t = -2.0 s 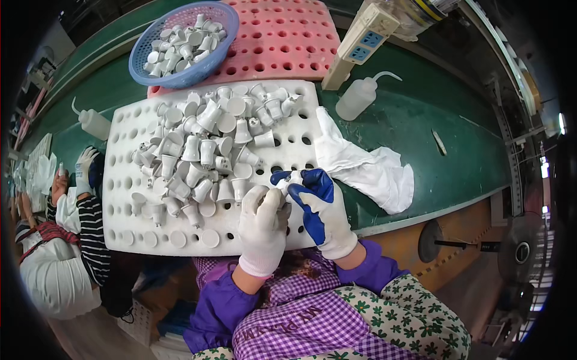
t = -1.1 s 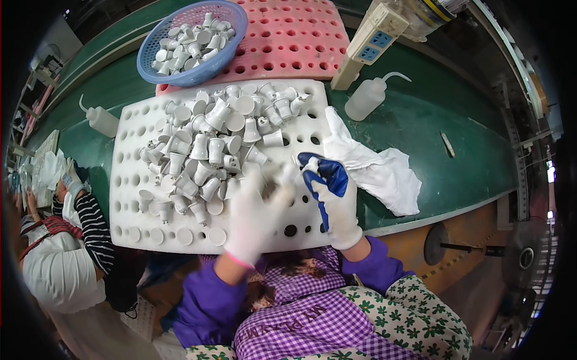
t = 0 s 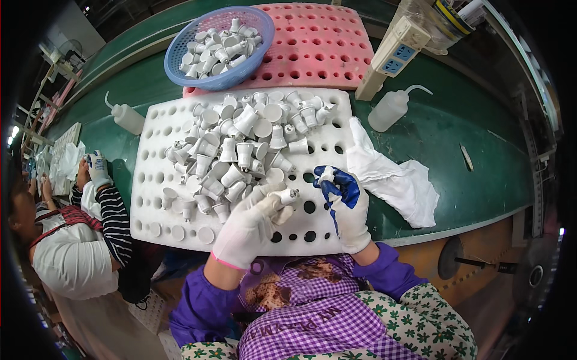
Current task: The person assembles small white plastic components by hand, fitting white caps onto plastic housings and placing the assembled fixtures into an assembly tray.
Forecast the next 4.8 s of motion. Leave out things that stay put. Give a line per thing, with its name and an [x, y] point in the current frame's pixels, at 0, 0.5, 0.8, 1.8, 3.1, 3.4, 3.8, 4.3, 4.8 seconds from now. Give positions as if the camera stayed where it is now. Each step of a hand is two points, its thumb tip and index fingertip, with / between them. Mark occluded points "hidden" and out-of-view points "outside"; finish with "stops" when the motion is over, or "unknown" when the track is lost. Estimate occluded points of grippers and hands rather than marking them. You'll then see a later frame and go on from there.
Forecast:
small white wiping wad: [327, 175] [312, 183] [307, 190] [314, 196] [323, 194] [317, 191] [330, 180] [335, 180] [327, 181]
white plastic lamp housing: [286, 197] [287, 207] [288, 208] [298, 209] [308, 214] [304, 207] hidden hidden hidden
white plastic lamp housing: [298, 146] [298, 146] [298, 146] [298, 146] [298, 146] [298, 146] [298, 146] [295, 169] [291, 196]
left hand: [276, 197]/[288, 186] [264, 210]/[292, 205] [267, 211]/[295, 206] [306, 220]/[295, 208] [285, 213]/[315, 209] [299, 213]/[308, 206] [277, 97]/[254, 70] [307, 157]/[308, 149] [270, 192]/[292, 190]
right hand: [326, 183]/[327, 171] [315, 195]/[312, 179] [309, 203]/[306, 185] [313, 206]/[311, 200] [321, 206]/[320, 194] [315, 201]/[316, 195] [326, 184]/[329, 181] [333, 186]/[336, 179] [329, 189]/[326, 177]

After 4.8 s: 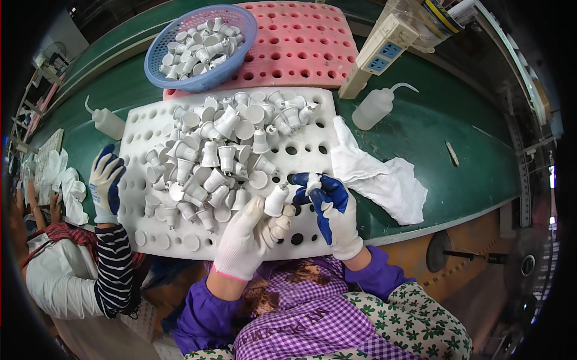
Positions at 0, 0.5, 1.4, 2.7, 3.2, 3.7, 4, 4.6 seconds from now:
small white wiping wad: [313, 183] [300, 189] [307, 189] [310, 188] [318, 176] [314, 174] [310, 180] [305, 200]
white plastic lamp housing: [276, 200] [286, 205] [293, 199] [294, 206] hidden hidden hidden hidden
left hand: [254, 197]/[277, 193] [267, 207]/[285, 204] [296, 216]/[287, 205] [302, 217]/[287, 206] [256, 149]/[232, 122] [257, 221]/[255, 202] [276, 222]/[273, 205] [294, 222]/[284, 201]
right hand: [315, 191]/[311, 179] [301, 200]/[297, 188] [310, 199]/[308, 191] [309, 197]/[309, 189] [317, 182]/[318, 173] [312, 184]/[315, 170] [309, 190]/[310, 176] [309, 212]/[308, 189]

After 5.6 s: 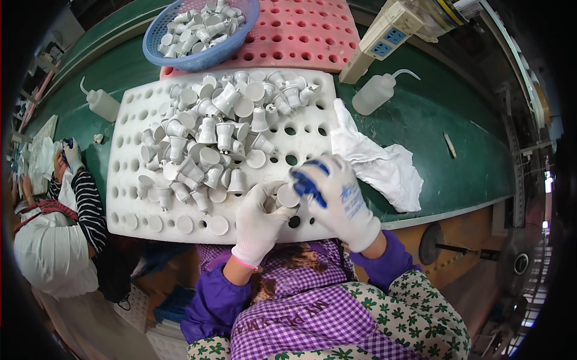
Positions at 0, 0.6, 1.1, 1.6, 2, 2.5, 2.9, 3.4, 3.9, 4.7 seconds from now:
small white wiping wad: hidden [303, 170] [299, 178] [300, 174] [299, 173] [310, 175] [304, 169] [304, 165] [306, 160] [306, 156]
white plastic lamp housing: [288, 195] [277, 191] [279, 189] [289, 191] [288, 190] [294, 196] [292, 183] [289, 188] hidden hidden
left hand: [293, 207]/[282, 188] [284, 198]/[273, 174] [259, 193]/[275, 179] [273, 194]/[292, 185] [295, 200]/[282, 180] [272, 199]/[299, 187] [302, 202]/[286, 185] [267, 189]/[293, 185] [258, 79]/[245, 55] [255, 162]/[274, 153]
right hand: [309, 193]/[302, 174] [312, 178]/[308, 165] [304, 188]/[301, 171] [302, 185]/[299, 174] [299, 183]/[302, 172] [309, 187]/[307, 176] [307, 180]/[307, 168] [303, 175]/[301, 165] [305, 164]/[307, 156] [309, 163]/[306, 151]

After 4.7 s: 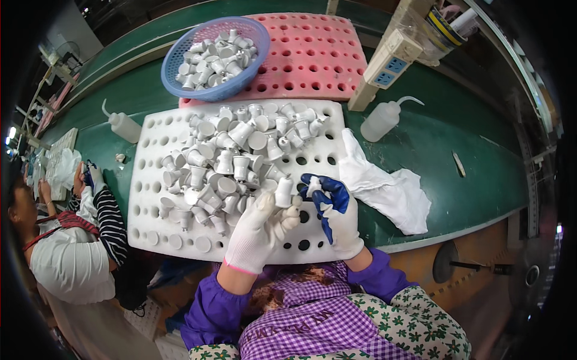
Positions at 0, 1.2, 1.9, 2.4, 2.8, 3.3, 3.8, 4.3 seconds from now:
small white wiping wad: [314, 185] [305, 191] [316, 191] [314, 194] [314, 196] [317, 197] hidden hidden
white plastic lamp housing: [284, 191] [295, 211] [302, 211] [298, 209] [302, 209] [301, 212] [300, 213] [287, 210]
left hand: [267, 193]/[285, 183] [281, 213]/[301, 207] [288, 215]/[305, 205] [295, 215]/[299, 205] [302, 222]/[295, 205] [291, 213]/[302, 207] [310, 222]/[295, 201] [302, 219]/[288, 199]
right hand: [317, 192]/[314, 180] [307, 200]/[304, 193] [319, 201]/[317, 192] [314, 204]/[314, 196] [313, 204]/[316, 198] [314, 205]/[316, 201] stops

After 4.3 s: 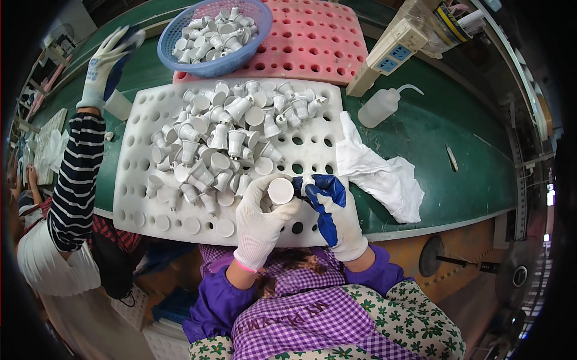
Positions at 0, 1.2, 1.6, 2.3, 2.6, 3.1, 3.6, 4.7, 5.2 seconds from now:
white plastic lamp housing: [280, 191] [270, 190] [278, 194] [268, 209] [268, 211] [264, 211] [268, 216] [264, 210] [269, 207]
left hand: [297, 200]/[282, 179] [283, 196]/[263, 173] [289, 199]/[270, 178] [279, 210]/[267, 196] [270, 202]/[265, 198] [271, 209]/[265, 196] [264, 208]/[262, 202] [241, 201]/[267, 203] [245, 200]/[271, 202]
right hand: [312, 190]/[310, 180] [307, 180]/[314, 164] [285, 218]/[284, 170] [279, 224]/[271, 189] [280, 224]/[268, 188] [282, 215]/[261, 178] [286, 225]/[262, 187] [277, 225]/[264, 185] [302, 215]/[285, 177]

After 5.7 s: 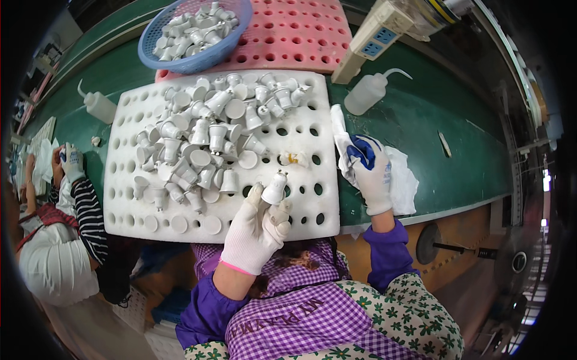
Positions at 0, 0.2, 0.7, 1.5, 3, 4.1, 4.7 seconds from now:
large white cloth: [379, 166] [366, 166] [380, 181] [381, 180] [373, 173] stops
white plastic lamp housing: [275, 188] [305, 180] hidden hidden hidden hidden hidden
left hand: [253, 187]/[278, 185] [285, 177]/[307, 179] [343, 185]/[339, 177] [244, 124]/[253, 105] [307, 212]/[293, 178] [278, 192]/[288, 181] [277, 188]/[289, 180]
right hand: [354, 155]/[355, 141] [363, 169]/[363, 150] [351, 183]/[352, 165] [335, 161]/[342, 145] [299, 198]/[290, 175] [308, 185]/[287, 185] [302, 181]/[283, 185]

